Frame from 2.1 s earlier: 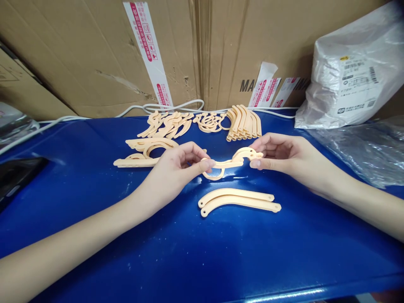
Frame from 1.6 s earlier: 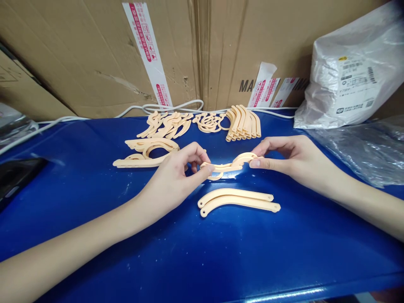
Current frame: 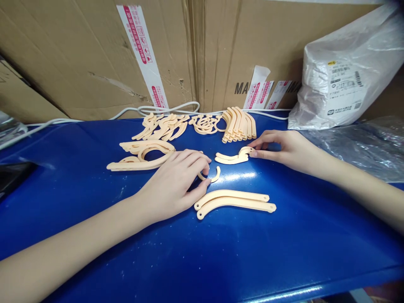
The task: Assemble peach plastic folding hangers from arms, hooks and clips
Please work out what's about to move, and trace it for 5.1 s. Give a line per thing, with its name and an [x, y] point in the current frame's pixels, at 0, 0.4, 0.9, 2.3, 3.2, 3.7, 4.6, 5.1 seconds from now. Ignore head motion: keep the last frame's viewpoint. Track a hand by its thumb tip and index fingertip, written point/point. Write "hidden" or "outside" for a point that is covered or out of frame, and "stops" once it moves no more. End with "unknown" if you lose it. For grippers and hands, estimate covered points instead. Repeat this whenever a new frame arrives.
peach hanger arm: [235, 202] [235, 202] [235, 202] [235, 202] [235, 202] [241, 208] [222, 160] [194, 168]
peach hanger hook: [214, 178] [214, 174] [213, 171] [223, 188] [236, 154] [236, 153] [237, 152] [239, 152]
peach hanger clip: [236, 157] [237, 156] [228, 158] stops
left hand: [207, 180]/[205, 180] [210, 179]/[207, 180] [210, 172]/[206, 175] [203, 178]/[222, 183] [208, 173]/[218, 161] [221, 213]/[206, 212] [199, 143]/[201, 145] [205, 146]/[201, 170]
right hand: [250, 155]/[246, 151] [252, 150]/[247, 150] [253, 152]/[248, 150] [244, 175]/[226, 162] [244, 173]/[235, 175] [241, 176]/[230, 166] [242, 178]/[231, 168] [242, 180]/[233, 166]

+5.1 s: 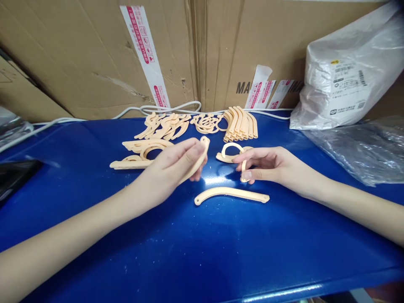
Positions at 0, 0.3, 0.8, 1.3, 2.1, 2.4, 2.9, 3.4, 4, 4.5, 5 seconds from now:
peach hanger arm: [194, 167] [211, 175] [221, 178] stops
peach hanger hook: [240, 151] [241, 155] [247, 146] [249, 146] [248, 147] [248, 147] [247, 147] [247, 147] [249, 146] [246, 149] [247, 149]
left hand: [205, 145]/[202, 168] [217, 179]/[199, 185] [219, 187]/[211, 188] [223, 186]/[219, 183] [223, 187]/[221, 180] [221, 184]/[221, 175] stops
right hand: [242, 178]/[233, 164] [241, 171]/[239, 167] [244, 166]/[241, 159] [246, 162]/[242, 153] [244, 167]/[240, 165] [245, 167]/[241, 167] [245, 167]/[241, 168] [244, 166]/[241, 166] [245, 166]/[241, 167] [242, 169]/[240, 171] [242, 169]/[239, 172]

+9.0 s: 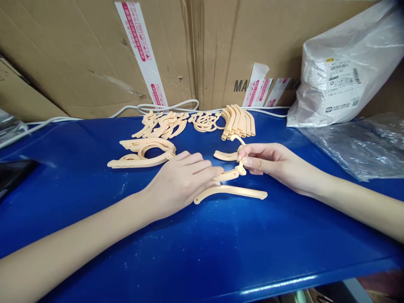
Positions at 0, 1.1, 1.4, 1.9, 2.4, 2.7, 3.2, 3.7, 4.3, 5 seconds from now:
peach hanger arm: [224, 177] [223, 176] [222, 175] [221, 176] [220, 173] [217, 168] [204, 169] [186, 191] [189, 185] [185, 197]
peach hanger arm: [230, 189] [230, 189] [230, 189] [230, 189] [230, 189] [230, 189] [228, 189] [233, 176] [242, 162] [234, 177]
peach hanger hook: [242, 144] [248, 142] [252, 139] [252, 139] [251, 139] [253, 136] [201, 134] [209, 144] [207, 139] [213, 144]
left hand: [219, 180]/[221, 172] [220, 181]/[219, 172] [221, 180]/[218, 172] [220, 181]/[221, 169] [217, 178]/[219, 168] [216, 173]/[216, 169] [218, 158]/[218, 170] [214, 158]/[215, 163] [213, 159]/[207, 169] [218, 165]/[225, 171]
right hand: [240, 161]/[239, 165] [242, 162]/[239, 165] [243, 161]/[240, 163] [242, 160]/[239, 164] [241, 161]/[239, 165] [243, 159]/[234, 159] [236, 199]/[232, 187] [246, 171]/[238, 174] [243, 171]/[252, 174] [235, 184]/[233, 175]

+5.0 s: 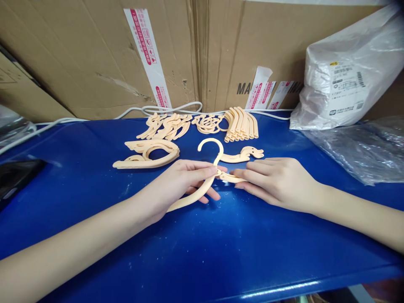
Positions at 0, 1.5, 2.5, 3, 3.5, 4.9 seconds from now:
peach hanger arm: [191, 199] [198, 200] [202, 201] [206, 192] [209, 190] [244, 183]
peach hanger arm: [239, 179] [240, 191] [241, 190] [246, 172] [248, 160] [246, 144]
peach hanger hook: [218, 146] [227, 152] [223, 155] [233, 161] [233, 160] [242, 155]
peach hanger clip: [239, 159] [239, 159] [239, 159] [239, 159] [239, 159] [231, 160]
peach hanger clip: [242, 153] [242, 153] [242, 153] [242, 153] [242, 153] [231, 155]
left hand: [224, 167]/[230, 173] [226, 178]/[232, 187] [229, 182]/[223, 203] [228, 185]/[214, 205] [229, 186]/[218, 204] [226, 184]/[224, 166]
right hand: [240, 186]/[237, 177] [242, 197]/[246, 195] [242, 196]/[246, 193] [241, 191]/[243, 176] [243, 188]/[234, 172] [260, 153]/[256, 143]

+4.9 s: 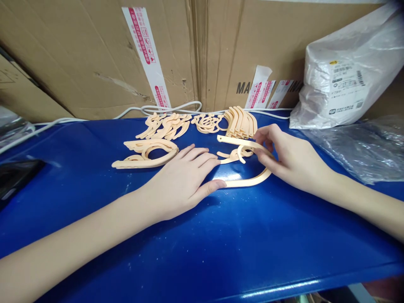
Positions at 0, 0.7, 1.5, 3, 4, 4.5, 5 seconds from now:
peach hanger arm: [243, 183] [246, 180] [247, 176] [238, 178] [239, 182] [236, 190] [238, 195]
peach hanger arm: [245, 143] [249, 141] [249, 151] [262, 145] [261, 140] [263, 144] [262, 149]
peach hanger hook: [242, 154] [243, 151] [247, 159] [254, 155] [254, 154] [255, 160] [254, 163]
peach hanger clip: [230, 160] [219, 166] [216, 166] [215, 167] [223, 180] [220, 190] [226, 195]
peach hanger clip: [230, 155] [220, 154] [211, 158] [212, 158] [194, 168] stops
left hand: [226, 184]/[223, 166] [220, 178]/[205, 169] [215, 173]/[208, 171] [217, 171]/[223, 171] [224, 185]/[217, 193] [234, 198]/[214, 193] [237, 206]/[210, 199]
right hand: [259, 152]/[256, 142] [260, 149]/[257, 139] [259, 153]/[253, 152] [244, 184]/[245, 178] [247, 185]/[235, 174] [248, 189]/[235, 179] [247, 198]/[235, 187]

